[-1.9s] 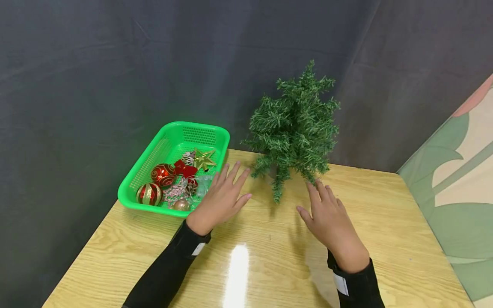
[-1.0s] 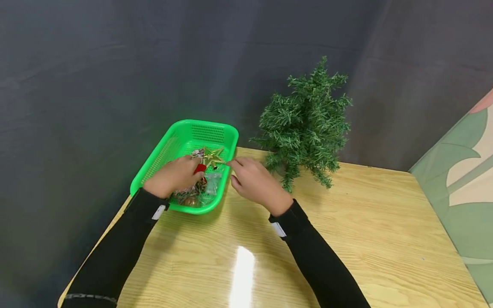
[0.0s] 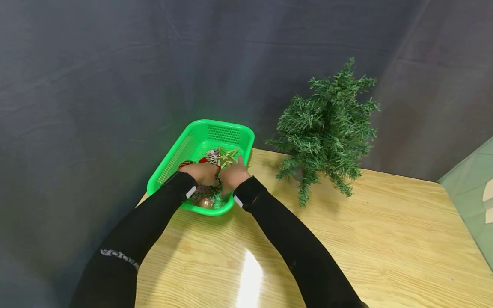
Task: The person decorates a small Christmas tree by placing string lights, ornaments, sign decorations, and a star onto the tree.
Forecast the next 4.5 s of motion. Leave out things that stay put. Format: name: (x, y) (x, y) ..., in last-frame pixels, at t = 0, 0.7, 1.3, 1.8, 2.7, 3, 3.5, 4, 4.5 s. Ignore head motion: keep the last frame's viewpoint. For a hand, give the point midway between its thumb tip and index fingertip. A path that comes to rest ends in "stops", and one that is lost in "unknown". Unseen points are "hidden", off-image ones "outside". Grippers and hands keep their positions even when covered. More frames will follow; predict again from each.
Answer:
clear string lights with battery box: (219, 197) (218, 185) (226, 157) (244, 146) (336, 185) (323, 201) (313, 202) (305, 210) (312, 224)
left hand: (220, 185) (217, 178) (218, 163) (228, 145) (295, 180) (295, 184) (288, 175) (285, 193) (306, 205)
right hand: (231, 195) (226, 177) (234, 149) (248, 140) (324, 171) (319, 198) (317, 195) (326, 194) (319, 210)

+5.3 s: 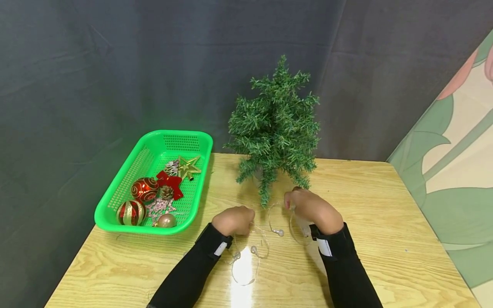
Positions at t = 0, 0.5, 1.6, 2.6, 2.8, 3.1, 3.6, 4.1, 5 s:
clear string lights with battery box: (266, 237) (263, 236) (277, 206) (319, 189) (319, 182) (321, 197) (321, 205) (340, 194) (303, 173)
left hand: (251, 227) (253, 225) (272, 182) (265, 192) (258, 185) (254, 181) (257, 180) (260, 181) (254, 184)
right hand: (298, 210) (283, 214) (281, 197) (352, 174) (356, 176) (364, 183) (373, 189) (288, 196) (319, 169)

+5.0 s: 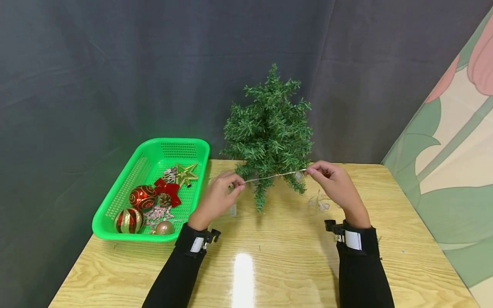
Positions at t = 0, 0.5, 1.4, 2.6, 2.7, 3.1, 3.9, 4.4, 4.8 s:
clear string lights with battery box: (298, 176) (303, 171) (317, 199) (322, 205) (321, 206) (317, 209) (286, 216) (273, 218) (270, 214)
left hand: (250, 188) (253, 184) (258, 178) (316, 210) (319, 205) (318, 218) (280, 219) (278, 202) (279, 196)
right hand: (313, 172) (317, 160) (316, 161) (320, 177) (321, 176) (323, 174) (328, 166) (316, 174) (283, 196)

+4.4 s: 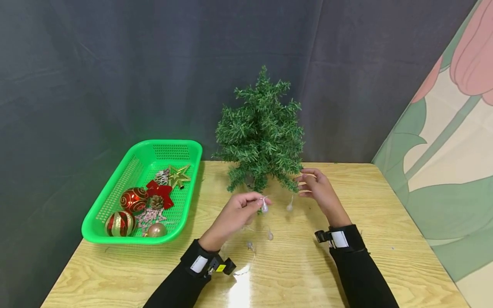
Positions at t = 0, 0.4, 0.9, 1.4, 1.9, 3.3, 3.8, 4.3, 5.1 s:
clear string lights with battery box: (268, 218) (266, 215) (267, 188) (267, 187) (264, 192) (264, 177) (258, 163) (250, 129) (250, 79)
left hand: (273, 202) (274, 196) (247, 206) (239, 197) (198, 182) (225, 191) (216, 171) (202, 121) (206, 60)
right hand: (308, 173) (278, 196) (307, 180) (336, 166) (348, 158) (341, 161) (336, 159) (327, 150) (337, 128)

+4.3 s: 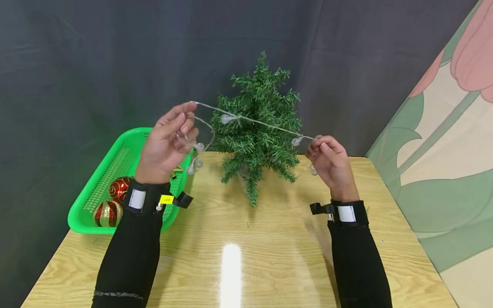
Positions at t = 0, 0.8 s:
clear string lights with battery box: (246, 120) (249, 66)
left hand: (196, 110) (201, 44)
right hand: (325, 144) (337, 121)

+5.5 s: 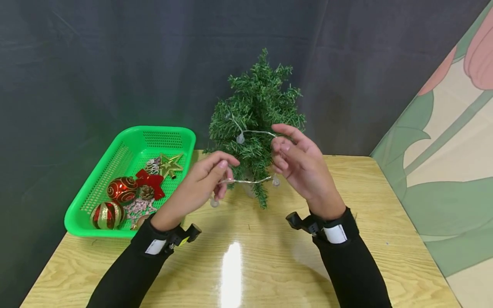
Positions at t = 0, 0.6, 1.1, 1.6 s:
clear string lights with battery box: (250, 154) (254, 148) (250, 138) (243, 136)
left hand: (240, 166) (222, 188) (214, 156) (208, 132)
right hand: (283, 136) (286, 132) (292, 129) (288, 124)

